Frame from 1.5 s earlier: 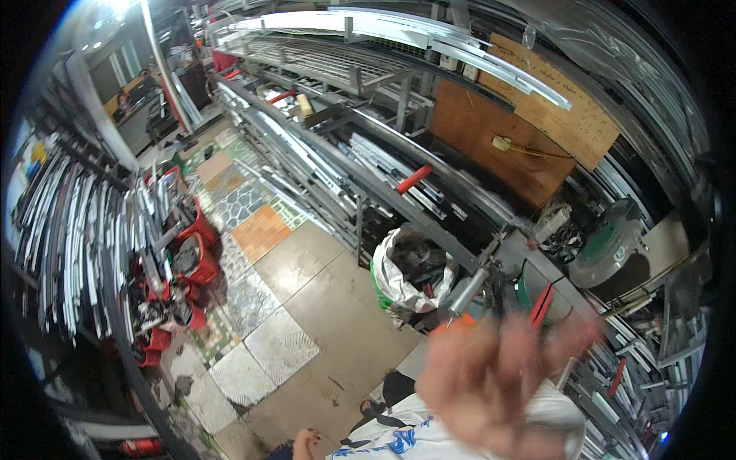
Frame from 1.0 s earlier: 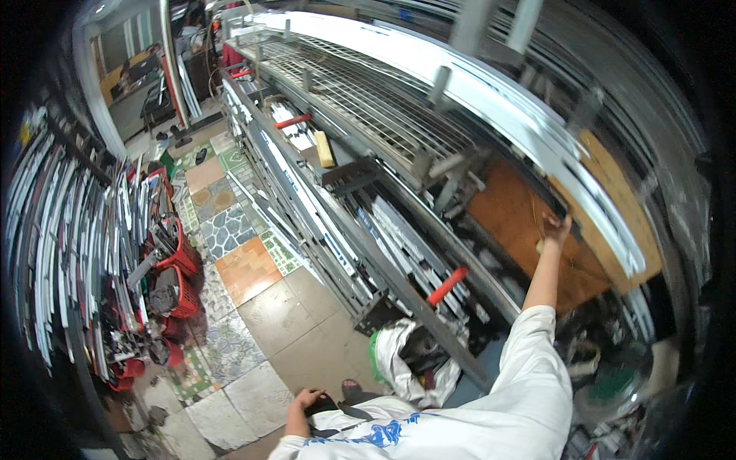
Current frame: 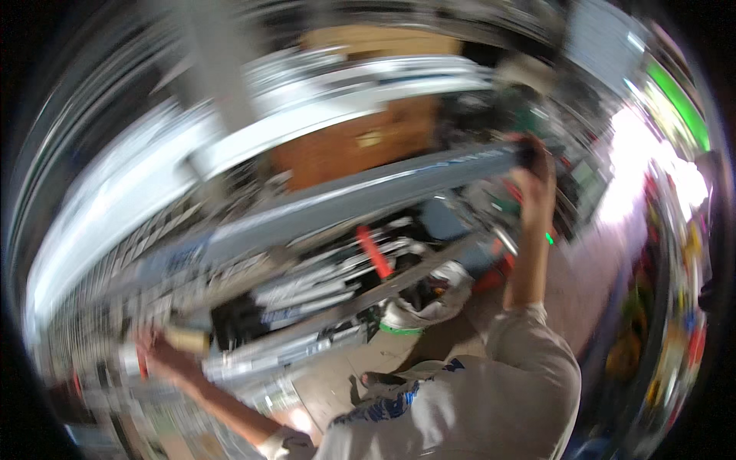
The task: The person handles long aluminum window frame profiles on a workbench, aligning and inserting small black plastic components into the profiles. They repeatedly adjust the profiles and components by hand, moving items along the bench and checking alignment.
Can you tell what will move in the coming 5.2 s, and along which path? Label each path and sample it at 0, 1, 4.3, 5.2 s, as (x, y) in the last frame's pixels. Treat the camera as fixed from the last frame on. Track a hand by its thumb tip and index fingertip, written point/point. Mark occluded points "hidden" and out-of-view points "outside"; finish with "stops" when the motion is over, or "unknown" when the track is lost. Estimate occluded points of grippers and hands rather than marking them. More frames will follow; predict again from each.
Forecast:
long dark grey aluminum profiles with blue-printed film: (293, 216) (598, 231) (670, 162) (657, 175)
left hand: (170, 349)/(151, 332) (419, 274)/(416, 246) (672, 164)/(672, 163) (659, 170)/(661, 171)
right hand: (528, 139)/(524, 137) (620, 207)/(610, 206) unknown

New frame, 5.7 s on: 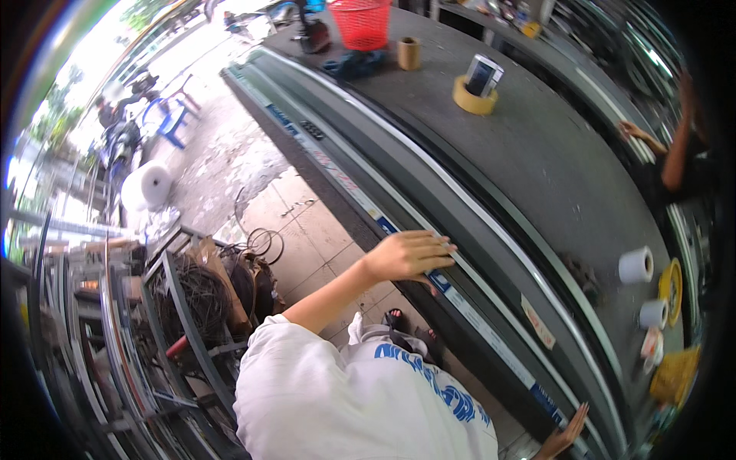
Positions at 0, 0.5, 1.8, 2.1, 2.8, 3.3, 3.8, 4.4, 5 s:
long dark grey aluminum profiles with blue-printed film: (474, 320) (508, 376) (522, 388) (509, 388) (463, 365) (464, 367) (469, 381) (514, 399) (518, 390)
long dark grey aluminum profile with black hinges: (477, 305) (477, 305) (477, 305) (477, 305) (485, 338) (508, 302) (498, 297) stops
left hand: (432, 283)/(453, 256) (410, 282)/(411, 248) (397, 263)/(397, 245) (397, 273)/(396, 258) (429, 247)/(434, 239) (444, 232)/(462, 226) (421, 303)/(438, 275) (408, 306)/(418, 269) (420, 296)/(428, 258)
right hand: (570, 414)/(584, 403) (559, 415)/(564, 416) (570, 434)/(570, 449) (560, 438)/(561, 441) (569, 440)/(559, 440) (566, 442)/(556, 442) (564, 449)/(559, 446) (578, 443)/(568, 443) (582, 437)/(566, 434)

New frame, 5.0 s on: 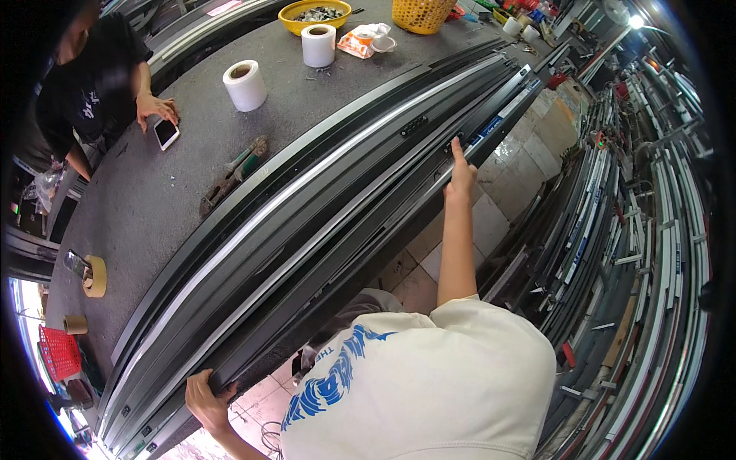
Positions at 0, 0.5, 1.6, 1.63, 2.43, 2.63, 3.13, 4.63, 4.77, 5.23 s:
long dark grey aluminum profiles with blue-printed film: (351, 264) (348, 252) (296, 303) (295, 303) (302, 309) (323, 288) (323, 309) (375, 289) (364, 279) (325, 271)
left hand: (240, 383)/(206, 375) (220, 373)/(200, 365) (235, 362)/(217, 348) (235, 363)/(216, 348) (238, 368)/(220, 354) (217, 377)/(194, 376) (188, 406)/(184, 425) (198, 408)/(189, 421) (196, 404)/(187, 417) (189, 390)/(177, 394)
right hand: (456, 136)/(452, 152) (444, 143)/(448, 159) (447, 130)/(460, 143) (447, 130)/(459, 143) (456, 135)/(465, 146) (454, 137)/(462, 147) (466, 152)/(467, 164) (475, 156)/(487, 169) (472, 158)/(484, 174) (443, 174)/(459, 168)

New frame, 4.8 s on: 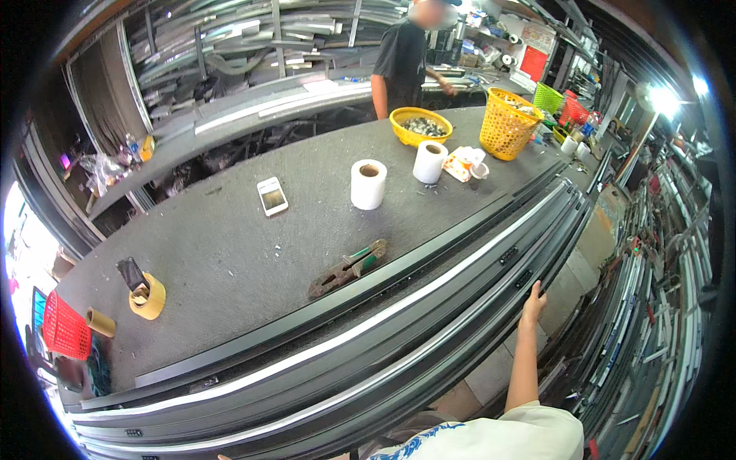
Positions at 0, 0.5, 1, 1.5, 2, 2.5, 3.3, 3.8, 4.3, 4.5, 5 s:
long dark grey aluminum profiles with blue-printed film: (425, 379) (418, 369) (430, 371) (429, 364) (425, 369) (432, 360) (446, 349) (456, 335) (486, 313) (473, 322) (536, 270)
left hand: (222, 456)/outside (230, 445)/(212, 443) (268, 443)/(257, 437) (268, 439)/(264, 435) (267, 440)/(264, 433) (264, 432)/(254, 426) (283, 446)/(258, 423) (387, 370)/(381, 330) (476, 341)/(476, 306) (465, 343)/(459, 310) (437, 349)/(420, 338)
right hand: (539, 281)/(544, 294) (516, 294)/(528, 289) (513, 295)/(526, 288) (512, 296)/(525, 287) (513, 291)/(527, 286) (508, 289)/(524, 284) (506, 296)/(528, 291) (531, 281)/(534, 281) (537, 285)/(546, 272) (571, 240)/(577, 235) (584, 203)/(576, 204)

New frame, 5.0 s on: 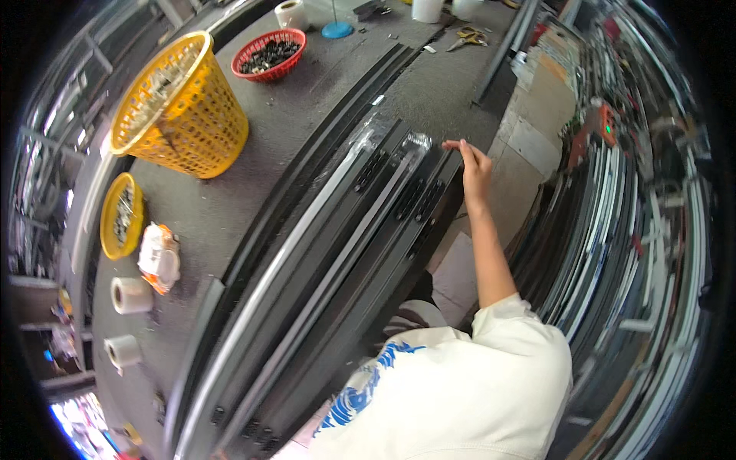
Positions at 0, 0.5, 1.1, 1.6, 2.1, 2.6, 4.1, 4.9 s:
long dark grey aluminum profiles with blue-printed film: (267, 420) (296, 396) (304, 384) (310, 348) (280, 418) (263, 434) outside outside
left hand: (237, 447)/(211, 454) (193, 413)/(178, 425) (338, 179)/(330, 190) (347, 171)/(339, 181) (346, 176)/(318, 164) (251, 378)/(244, 401) outside unknown
right hand: (463, 140)/(447, 140) (436, 164)/(425, 154) (431, 184)/(420, 170) (429, 182)/(425, 179) (439, 153)/(425, 141) (436, 139)/(419, 132) (210, 452)/(206, 452) outside

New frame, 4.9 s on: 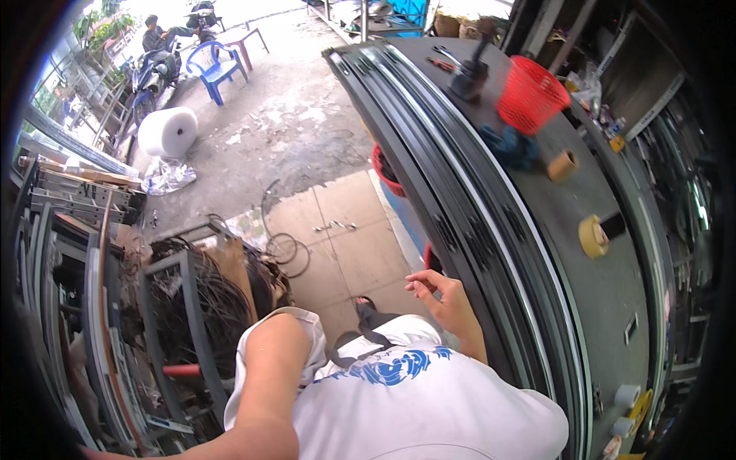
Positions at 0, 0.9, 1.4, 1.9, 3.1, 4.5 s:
long dark grey aluminum profiles with blue-printed film: (506, 333) (506, 333) (485, 317) (477, 319) (478, 313) (471, 347)
right hand: (419, 285)/(413, 279) (337, 86)/(334, 90) (355, 87)/(344, 93) (361, 86)/(346, 89) (367, 77)/(354, 88) (448, 199)/(446, 228)

